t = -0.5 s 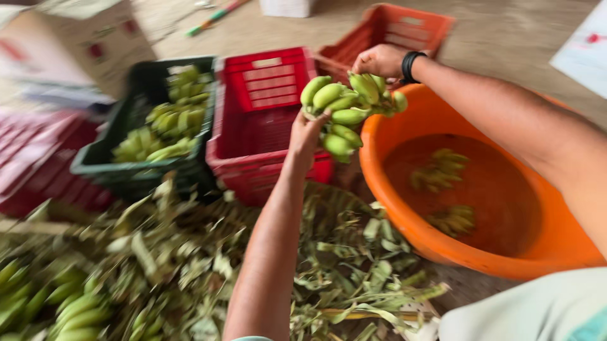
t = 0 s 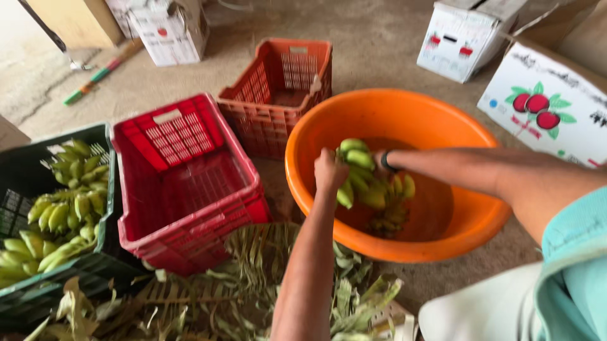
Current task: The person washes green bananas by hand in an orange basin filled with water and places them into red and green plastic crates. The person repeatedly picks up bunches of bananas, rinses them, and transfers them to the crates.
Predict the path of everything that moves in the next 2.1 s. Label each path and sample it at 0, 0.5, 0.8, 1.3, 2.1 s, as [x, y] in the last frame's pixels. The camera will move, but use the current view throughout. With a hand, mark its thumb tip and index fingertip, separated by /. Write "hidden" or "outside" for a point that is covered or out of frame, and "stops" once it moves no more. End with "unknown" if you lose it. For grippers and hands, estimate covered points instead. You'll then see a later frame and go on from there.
left hand: [341, 159]/[331, 153] [221, 148]/[219, 143] [39, 331]/[37, 333] outside outside
right hand: [364, 176]/[365, 174] [244, 123]/[244, 121] [144, 260]/[140, 257] outside outside

